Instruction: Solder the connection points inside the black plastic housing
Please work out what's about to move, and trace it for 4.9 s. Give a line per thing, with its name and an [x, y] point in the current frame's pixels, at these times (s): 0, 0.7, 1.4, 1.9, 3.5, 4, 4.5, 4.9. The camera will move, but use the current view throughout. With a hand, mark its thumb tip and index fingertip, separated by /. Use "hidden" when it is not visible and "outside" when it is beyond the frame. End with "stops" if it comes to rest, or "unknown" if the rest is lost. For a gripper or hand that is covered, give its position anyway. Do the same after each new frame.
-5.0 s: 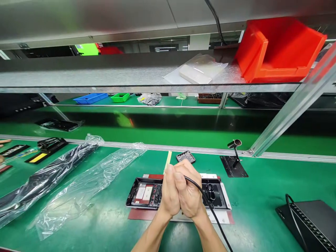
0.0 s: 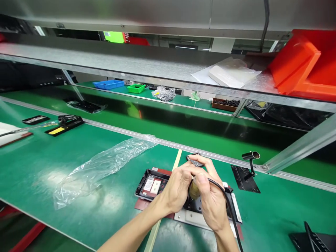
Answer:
corded soldering iron: [195, 188] [205, 180] [204, 179] [204, 180] [205, 183] stops
left hand: [189, 172]/[206, 180] [203, 157]/[211, 184] [197, 158]/[217, 173] [198, 172]/[212, 159] unknown
right hand: [198, 173]/[183, 169] [207, 167]/[191, 163] [199, 167]/[188, 164] [198, 169]/[188, 164] [202, 170]/[189, 166] stops

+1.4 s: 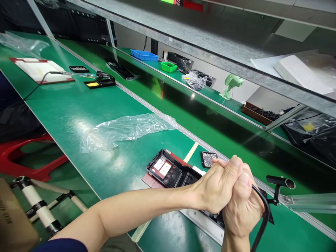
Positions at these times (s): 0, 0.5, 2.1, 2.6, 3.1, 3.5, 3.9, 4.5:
corded soldering iron: [240, 191] [239, 192] [242, 197] [242, 196] [242, 196] stops
left hand: [244, 164]/[258, 190] [239, 181]/[251, 170] unknown
right hand: [237, 174]/[221, 165] [234, 175]/[220, 164] [241, 179]/[223, 168] stops

